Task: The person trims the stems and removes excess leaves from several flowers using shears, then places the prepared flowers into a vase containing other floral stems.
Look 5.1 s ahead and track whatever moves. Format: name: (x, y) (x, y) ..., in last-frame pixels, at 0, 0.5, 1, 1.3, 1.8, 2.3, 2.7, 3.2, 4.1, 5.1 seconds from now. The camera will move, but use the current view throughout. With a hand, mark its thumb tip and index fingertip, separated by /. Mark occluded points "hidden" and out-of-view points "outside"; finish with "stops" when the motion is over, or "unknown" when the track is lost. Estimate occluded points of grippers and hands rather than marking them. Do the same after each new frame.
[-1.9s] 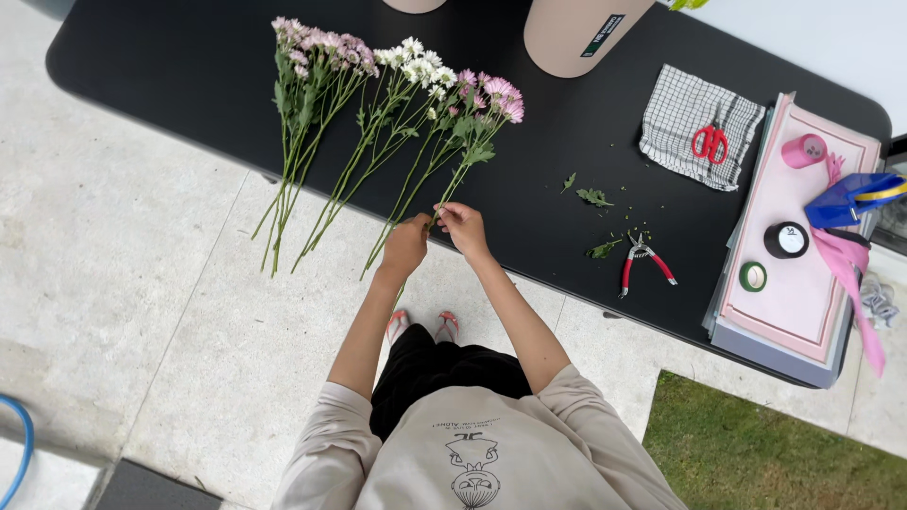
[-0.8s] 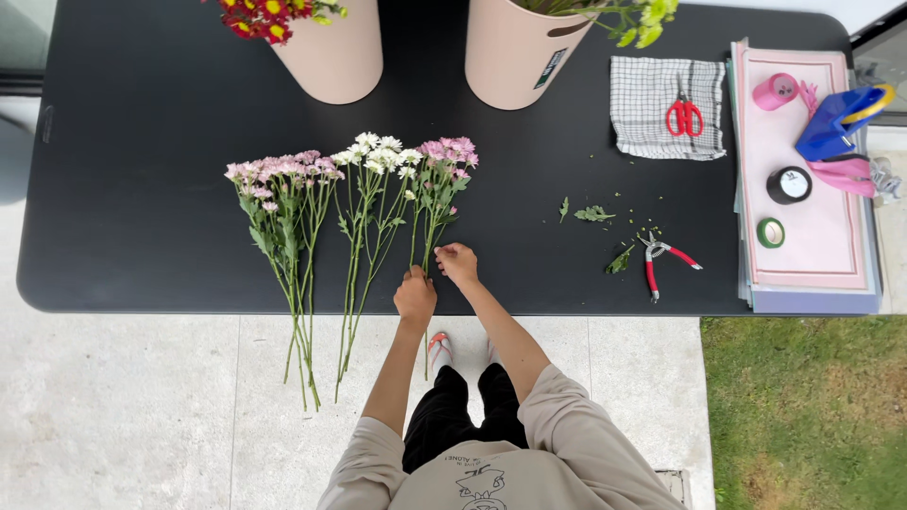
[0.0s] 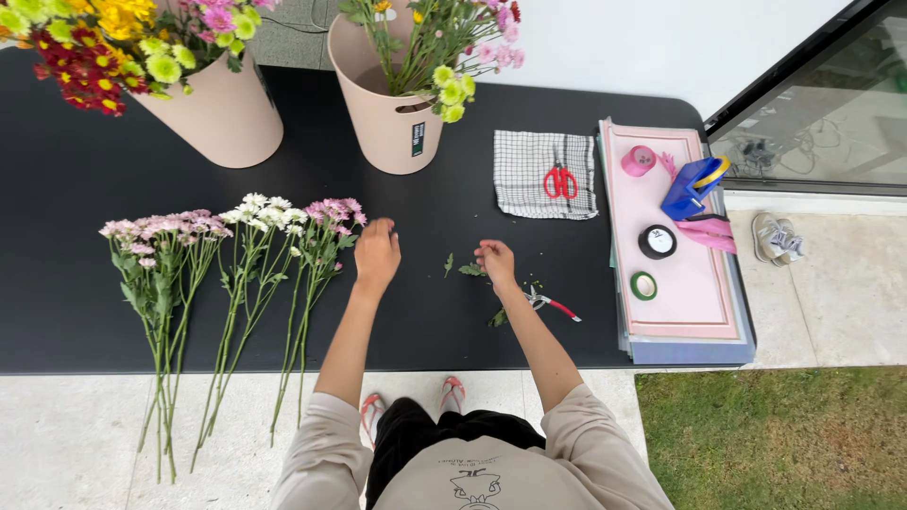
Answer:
purple chrysanthemum stem: hidden (457, 43) (448, 52) (420, 65) (395, 25) outside (338, 26) (371, 53) outside (272, 115)
pale pink flower stem: (451, 76) (451, 76) (470, 74) (472, 75) (479, 60) (526, 36) (589, 19) (503, 21) (473, 37) (470, 57)
left hand: (393, 236)/(391, 227) (414, 70)/(421, 58) (447, 82)/(444, 63) (427, 81)/(431, 58) (407, 40)/(403, 24) (318, 9)/(351, 5) (337, 47)/(353, 32) (369, 74)/(372, 75) (276, 1)/outside (286, 112)/(288, 112)
right hand: (484, 248)/(479, 243) (488, 133)/(486, 121) (449, 92)/(460, 79) (447, 95)/(457, 98) (475, 61)/(469, 57) (542, 29)/(533, 34) (616, 19)/(613, 19) (503, 16)/(496, 13) (479, 54)/(475, 51) (493, 150)/(490, 137)

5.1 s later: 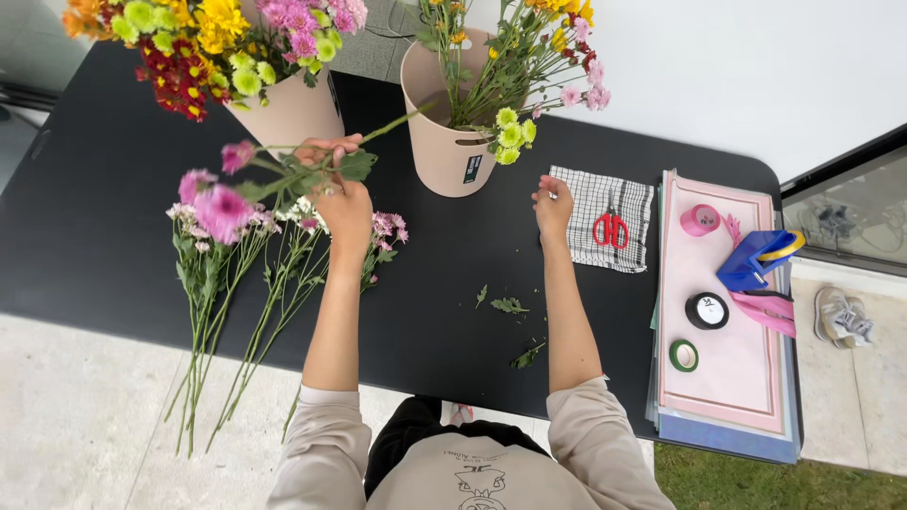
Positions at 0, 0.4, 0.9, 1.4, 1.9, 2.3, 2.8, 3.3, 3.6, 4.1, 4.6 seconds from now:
purple chrysanthemum stem: (323, 156) (320, 190) (334, 190) (333, 190) (260, 272) (200, 446) outside outside outside outside outside
left hand: (339, 146)/(341, 147) (330, 177)/(336, 186) (340, 179)/(343, 179) (343, 176)/(350, 178) (249, 279)/(234, 282) (188, 457)/(170, 466) outside outside outside outside outside
right hand: (543, 192)/(541, 178) (539, 211)/(536, 197) (544, 221)/(543, 205) (538, 223)/(536, 208) (482, 237)/(488, 211) (349, 310)/(342, 294) (213, 498)/(207, 501) outside outside outside outside

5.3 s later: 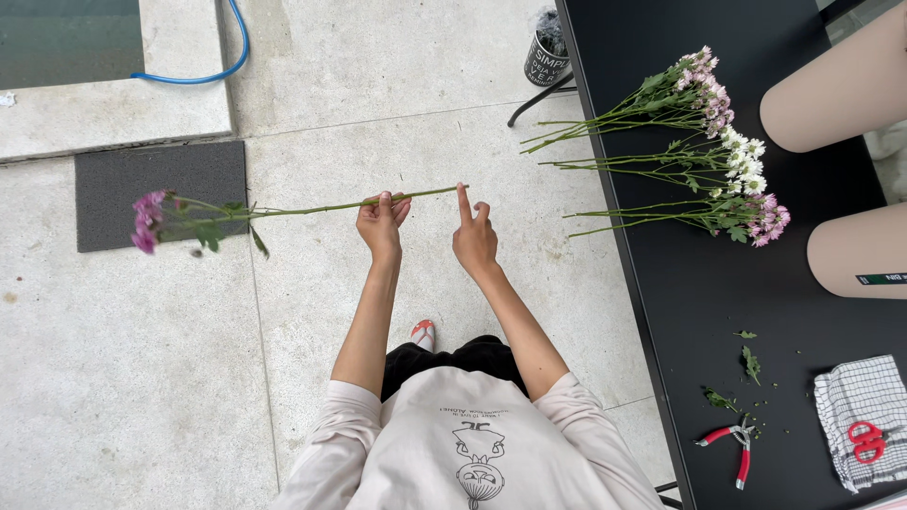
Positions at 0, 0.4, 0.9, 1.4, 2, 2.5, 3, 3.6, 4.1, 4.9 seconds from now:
purple chrysanthemum stem: (302, 211) (302, 218) (309, 215) (309, 223) (327, 206) (327, 184) (336, 168) (534, 184) (677, 266) (711, 301)
left hand: (384, 193)/(387, 194) (378, 197)/(381, 200) (384, 194)/(387, 196) (388, 204)/(390, 205) (387, 186)/(392, 188) (395, 172)/(401, 175) (420, 174)/(422, 177) (601, 244)/(601, 244) (727, 341)/(731, 343) (751, 362)/(758, 363)
right hand: (464, 231)/(462, 185) (458, 242)/(474, 196) (462, 242)/(476, 196) (459, 247)/(460, 204) (467, 241)/(469, 214) (477, 241)/(496, 201) (470, 273)/(472, 258) (635, 292)/(634, 286) (725, 385)/(729, 381) (711, 439)/(728, 447)

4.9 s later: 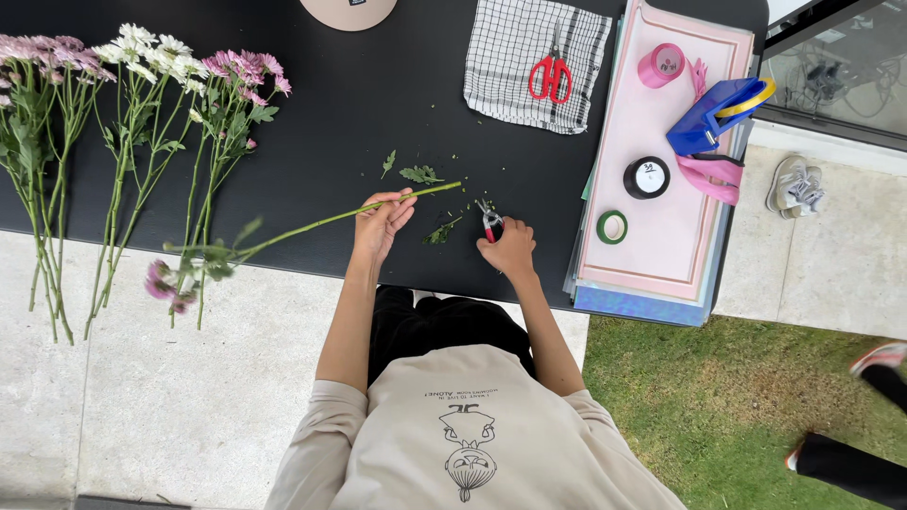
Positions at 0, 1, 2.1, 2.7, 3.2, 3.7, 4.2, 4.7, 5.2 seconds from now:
purple chrysanthemum stem: (305, 228) (304, 229) (299, 228) (295, 229) (302, 140) (323, 107) (325, 112) (340, 99) (347, 111)
red-handled pruning shears: (492, 227) (461, 218) (462, 220) (462, 220) (445, 219) (449, 218) (453, 218) (450, 193) (414, 162)
left hand: (399, 201)/(402, 196) (404, 206)/(405, 198) (402, 206)/(404, 198) (401, 208)/(403, 200) (410, 215)/(418, 211) (413, 198)/(424, 186) (389, 161)/(396, 147) (399, 170)/(404, 165) (421, 185)/(424, 179)
right hand: (482, 245)/(503, 220) (449, 228)/(446, 216) (453, 228)/(449, 223) (459, 229)/(453, 227) (440, 233)/(437, 221) (437, 229)/(433, 221) (447, 216)/(449, 203) (433, 202)/(455, 175) (409, 172)/(415, 134)

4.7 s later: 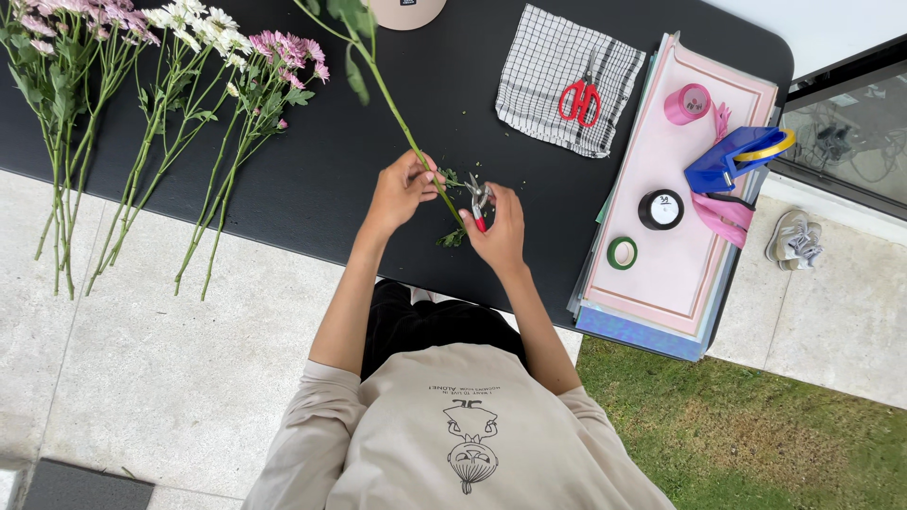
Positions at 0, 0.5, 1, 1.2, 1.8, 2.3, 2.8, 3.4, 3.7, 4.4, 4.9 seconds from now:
purple chrysanthemum stem: (385, 96) (388, 109) (388, 109) (389, 110) (396, 109) (369, 126) (312, 131) (281, 163) (279, 159) (283, 178) (290, 177)
red-handled pruning shears: (480, 203) (452, 168) (449, 167) (447, 164) (454, 152) (485, 150) (509, 183) (515, 198) (522, 192) (475, 178) (468, 178)
left hand: (431, 173)/(437, 169) (449, 190)/(453, 185) (448, 192)/(454, 183) (449, 193)/(455, 184) (450, 193)/(456, 187) (430, 186)/(436, 181) (402, 165)/(404, 160) (378, 161)/(377, 157) (367, 158)/(365, 154) (361, 163)/(357, 161) (363, 165)/(359, 162)
right hand: (460, 209)/(485, 185) (444, 176)/(456, 140) (443, 176)/(450, 143) (443, 174)/(450, 142) (448, 160)/(457, 131) (484, 149)/(481, 135) (522, 160)/(501, 167) (527, 178)/(506, 182) (550, 185)/(519, 175) (467, 197)/(491, 160) (462, 190)/(481, 157)

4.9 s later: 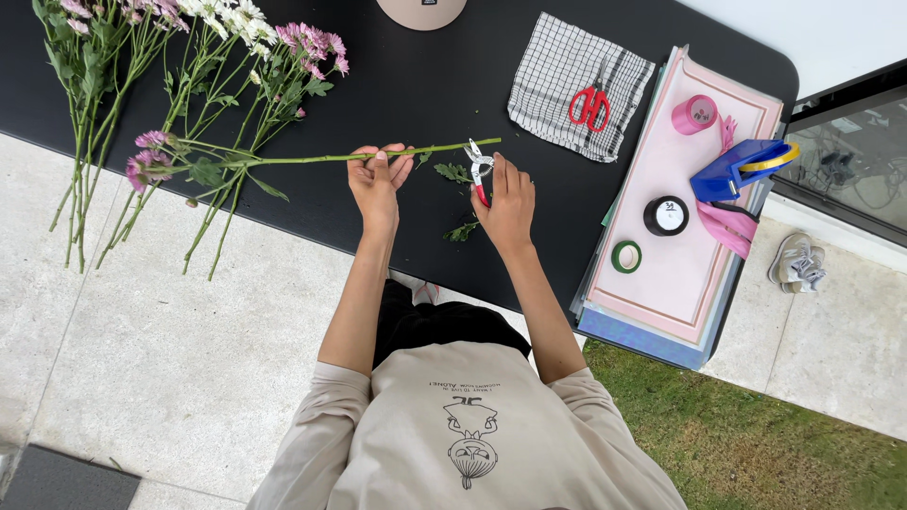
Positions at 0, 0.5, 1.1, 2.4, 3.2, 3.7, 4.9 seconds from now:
purple chrysanthemum stem: (309, 160) (308, 160) (252, 106) (29, 115) outside outside (303, 144)
red-handled pruning shears: (482, 170) (488, 165) (437, 205) (385, 196) stops
left hand: (380, 153)/(376, 149) (380, 152)/(376, 149) (306, 181)/(299, 165) (122, 177)/(109, 160) outside outside (261, 217)/(260, 209)
right hand: (474, 185)/(495, 153) (488, 176)/(502, 149) (431, 222)/(449, 193) (379, 205)/(397, 177) (110, 332)/(59, 313) (160, 314)/(150, 305) (281, 183)/(285, 182)

